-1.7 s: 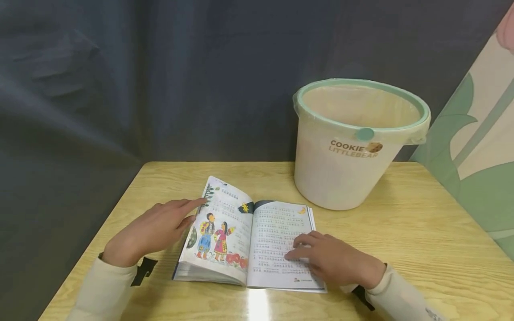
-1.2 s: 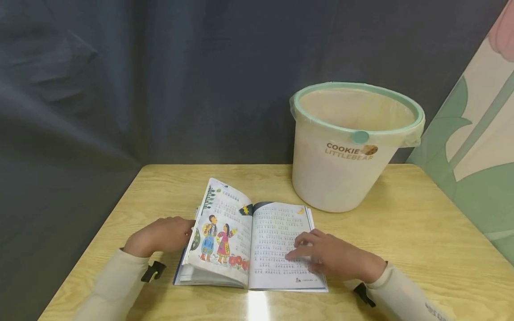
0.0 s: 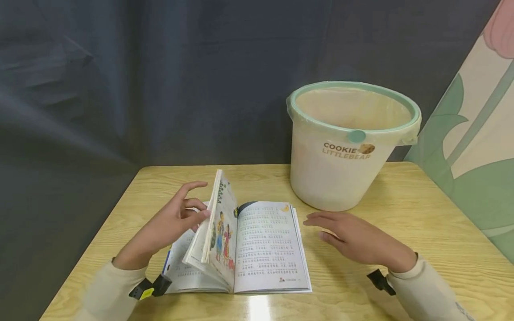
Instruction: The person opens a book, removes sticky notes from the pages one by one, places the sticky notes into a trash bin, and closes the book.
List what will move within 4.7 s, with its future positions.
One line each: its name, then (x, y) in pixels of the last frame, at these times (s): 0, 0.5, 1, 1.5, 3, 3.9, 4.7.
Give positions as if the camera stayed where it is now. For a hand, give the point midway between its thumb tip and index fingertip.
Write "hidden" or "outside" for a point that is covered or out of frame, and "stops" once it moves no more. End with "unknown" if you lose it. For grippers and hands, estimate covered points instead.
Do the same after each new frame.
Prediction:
illustrated children's book: (237, 244) (248, 246) (247, 245) (248, 245) (271, 248) (264, 224) (249, 199)
left hand: (213, 198) (221, 210) (204, 202) (206, 198) (283, 292) (274, 259) (261, 223)
right hand: (317, 230) (313, 217) (311, 222) (311, 222) (298, 279) (290, 259) (270, 231)

